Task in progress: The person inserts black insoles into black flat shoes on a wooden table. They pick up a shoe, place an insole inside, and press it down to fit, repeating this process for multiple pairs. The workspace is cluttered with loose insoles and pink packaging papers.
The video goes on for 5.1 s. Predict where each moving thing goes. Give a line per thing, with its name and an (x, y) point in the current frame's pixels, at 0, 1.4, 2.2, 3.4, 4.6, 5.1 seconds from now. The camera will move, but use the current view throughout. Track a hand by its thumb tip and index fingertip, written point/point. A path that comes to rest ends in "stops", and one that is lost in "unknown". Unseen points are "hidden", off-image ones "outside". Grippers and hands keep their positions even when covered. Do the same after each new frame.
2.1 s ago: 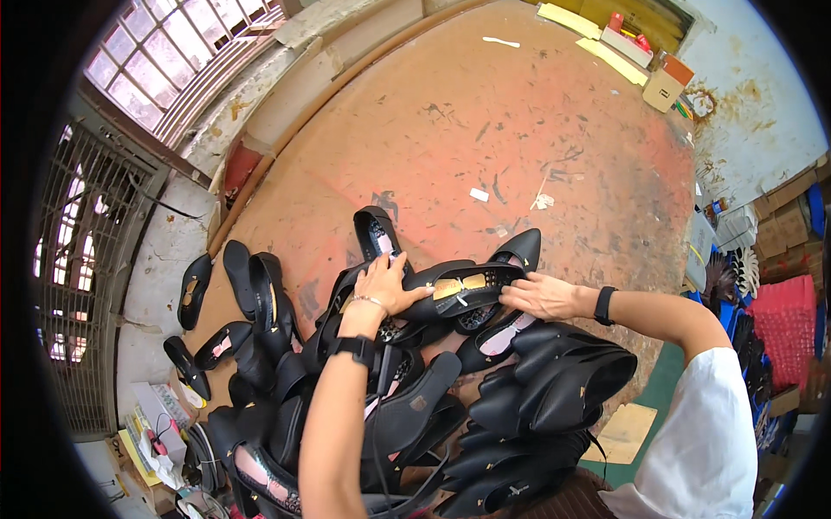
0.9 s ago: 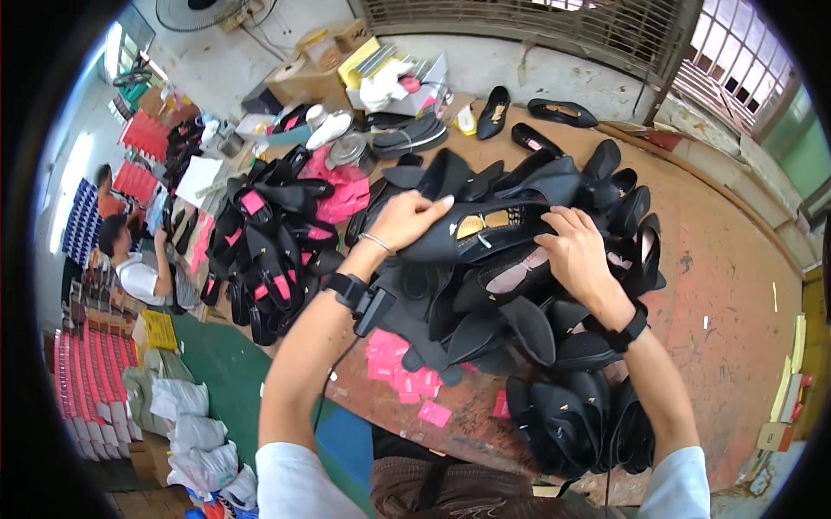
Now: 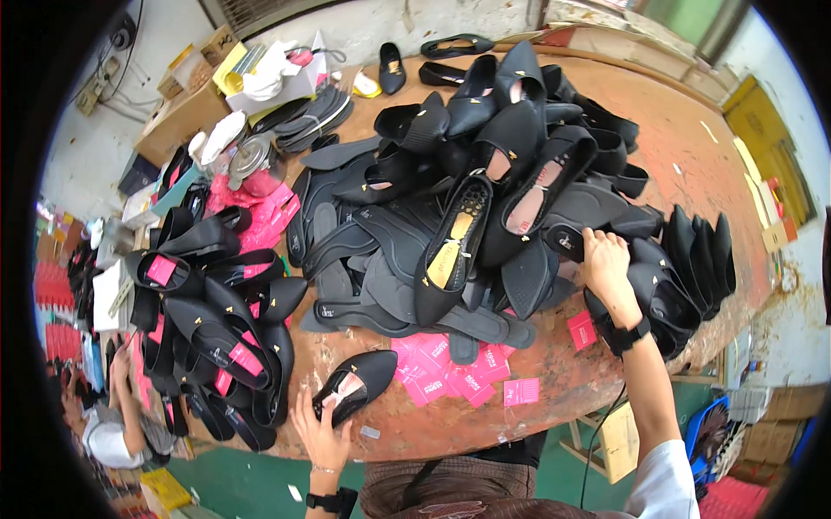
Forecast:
black flat shoe with yellow inner strip: (451, 249) (461, 238) (413, 429) (391, 424) (405, 406) (410, 401)
black flat shoe with pink inner strip: (355, 385) (312, 352) stops
black insole with white logo: (571, 243) (530, 514) (528, 515) (422, 412) (397, 425) (407, 427)
left hand: (349, 426)/(333, 401) (423, 288)/(456, 266) (390, 458)/(378, 442) (380, 450)/(367, 429) (435, 460)/(388, 424) (438, 461)/(393, 420)
right hand: (584, 259)/(589, 242) (516, 480)/(562, 477) (540, 487)/(520, 470) (387, 454)/(373, 446) (409, 424)/(407, 396) (412, 404)/(419, 372)

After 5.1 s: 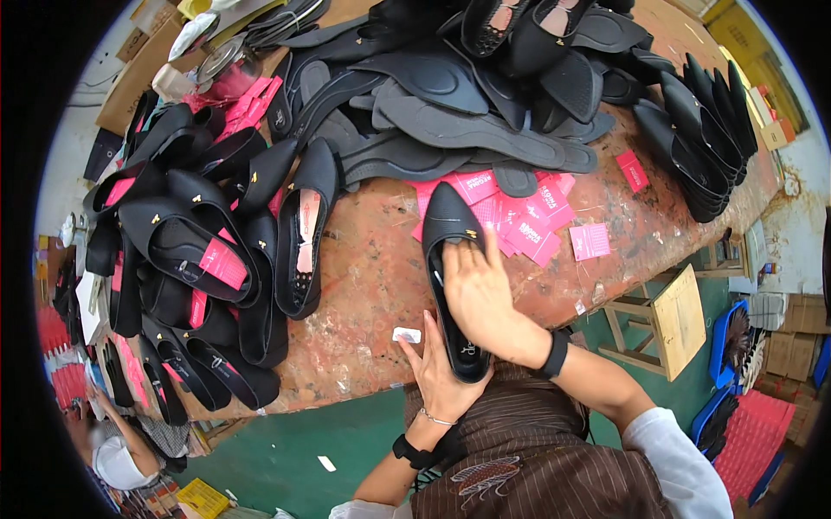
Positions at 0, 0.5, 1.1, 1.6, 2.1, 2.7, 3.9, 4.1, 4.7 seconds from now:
black flat shoe with yellow inner strip: (454, 272) (449, 278) (656, 214) stops
black flat shoe with pink inner strip: (548, 32) (548, 32) (548, 32) (549, 13) (319, 312) (434, 318) (422, 336) (438, 329) (436, 345)
black insole with white logo: (456, 311) (453, 319) (647, 234) (655, 226) stops
black insole with white logo: hidden hidden hidden hidden (498, 193) (600, 274) (516, 274) (623, 227) (495, 358)
left hand: (497, 366)/(430, 315) (482, 359)/(417, 315) (442, 220)/(441, 192) (521, 69)/(525, 50) (399, 382)/(360, 368) (393, 373)/(381, 368) (395, 379)/(367, 367) (395, 377)/(374, 361) (372, 398)/(389, 356)
right hand: (452, 286)/(455, 239) (430, 264)/(435, 251) (652, 219)/(657, 201) (491, 167)/(489, 145) (510, 197)/(494, 162) (612, 271)/(573, 249) (510, 311)/(491, 282) (624, 251)/(630, 209) (496, 382)/(496, 347)

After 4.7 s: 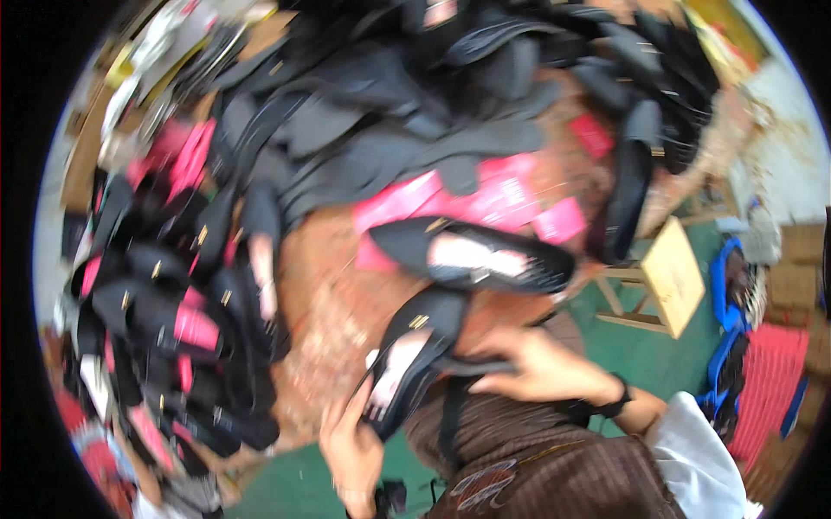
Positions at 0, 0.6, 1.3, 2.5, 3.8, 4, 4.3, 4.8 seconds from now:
black flat shoe with pink inner strip: (262, 270) (260, 268) (257, 267) (363, 373) (376, 330) (381, 317) (383, 318) (374, 322)
black flat shoe with pink inner strip: (415, 359) (460, 184) (676, 283) stops
black insole with white logo: (474, 366) (565, 295) hidden (418, 342) (407, 362) (410, 349) (415, 352) (387, 331)
left hand: (362, 425)/(369, 382) (509, 386)/(468, 327) (297, 341)/(263, 326) (414, 413)/(308, 425) (466, 400)/(453, 390) (470, 393)/(451, 380) (474, 392)/(453, 374) (470, 395)/(454, 388)
right hand: (479, 391)/(473, 355) (547, 352)/(557, 268) (677, 288)/(668, 289) (390, 404)/(366, 395) (434, 386)/(419, 376) (391, 334)/(374, 310) (386, 321)/(377, 307) (378, 340)/(363, 317)

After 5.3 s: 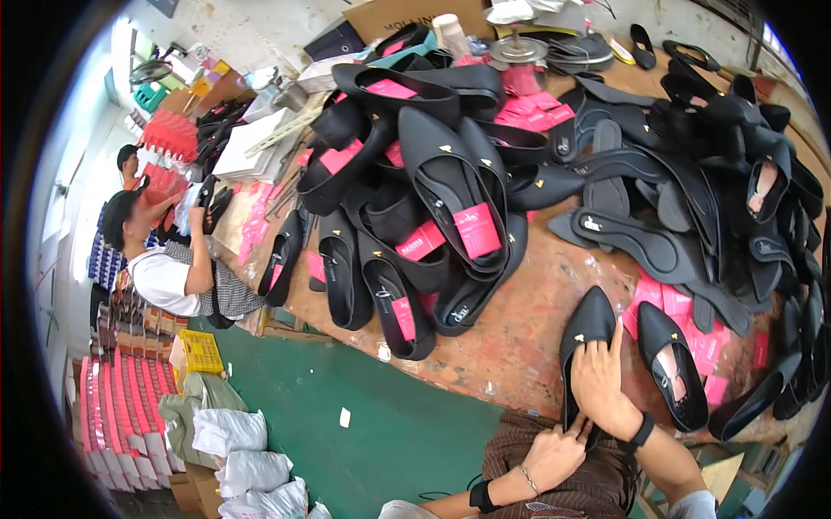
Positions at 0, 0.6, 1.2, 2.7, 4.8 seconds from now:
black flat shoe with pink inner strip: (588, 357) (322, 273) hidden hidden hidden
black flat shoe with gold ornament: hidden hidden hidden (551, 358) (590, 349)
black insole with white logo: (636, 243) (622, 234) (633, 242) (646, 397) (592, 361)
left hand: (577, 451)/(583, 422) (307, 374)/(281, 332) (620, 184)/(615, 170) (499, 403)/(493, 394) (573, 446)/(575, 422)
right hand: (579, 349)/(582, 352) (623, 245)/(620, 225) (641, 264)/(643, 230) (612, 419)/(620, 381) (588, 381)/(586, 368)

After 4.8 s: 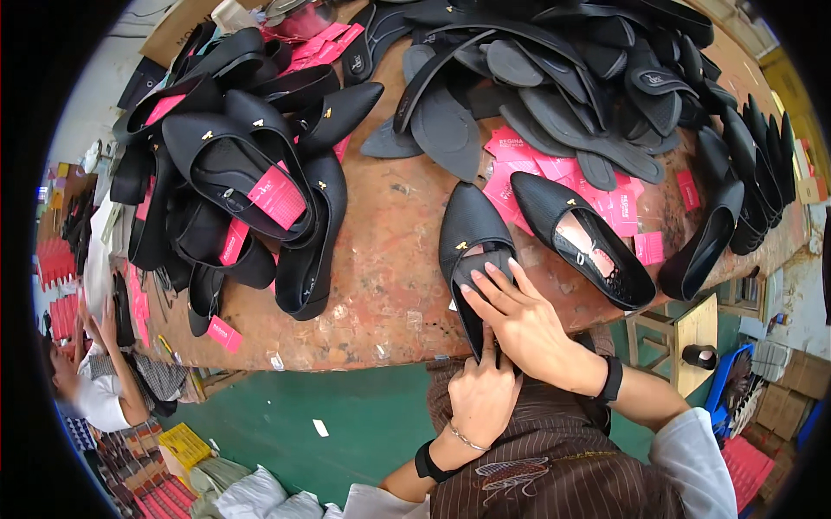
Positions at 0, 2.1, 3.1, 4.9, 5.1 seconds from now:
black flat shoe with pink strip and white tie: (582, 240) (639, 213) (718, 219) stops
black pointed flat shoe with pale inner strip: hidden hidden hidden (513, 250) (509, 289)
black insole with gray underside: hidden hidden (592, 146) (660, 328) (659, 304)
right hand: (486, 303)/(477, 291) (680, 271)/(684, 260) (631, 200)/(638, 165) (716, 274)/(695, 266) (710, 242)/(678, 213)

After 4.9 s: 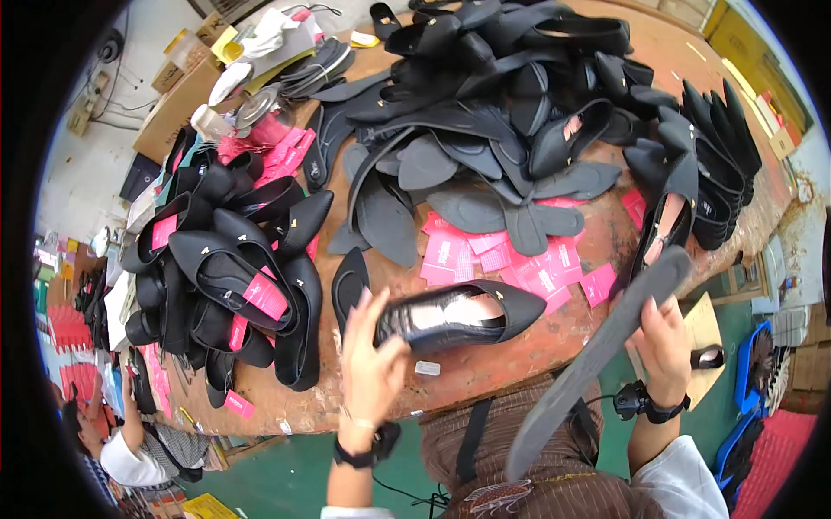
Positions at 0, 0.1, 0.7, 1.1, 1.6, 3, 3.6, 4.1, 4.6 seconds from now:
black pointed flat shoe with pale inner strip: (458, 315) (462, 349) (435, 366) (425, 374) (433, 375) (489, 332) (491, 326) (432, 393) hidden
black insole with gray underside: (600, 361) (597, 339) (480, 351) (471, 359) (462, 355) (488, 359) (491, 357) (432, 399) hidden
left hand: (396, 352)/(397, 349) (422, 405)/(416, 404) (446, 413)/(354, 402) (443, 429)/(381, 385) (427, 404)/(398, 393) (510, 425)/(505, 393) (511, 422)/(505, 389) (415, 475)/(408, 461) (132, 300)/(115, 290)
right hand: (653, 294)/(628, 293) (639, 266)/(605, 246) (434, 411)/(428, 400) (429, 412)/(414, 399) (457, 395)/(442, 378) (488, 322)/(487, 303) (485, 321)/(488, 307) (458, 312)/(444, 308) (365, 377)/(356, 368)

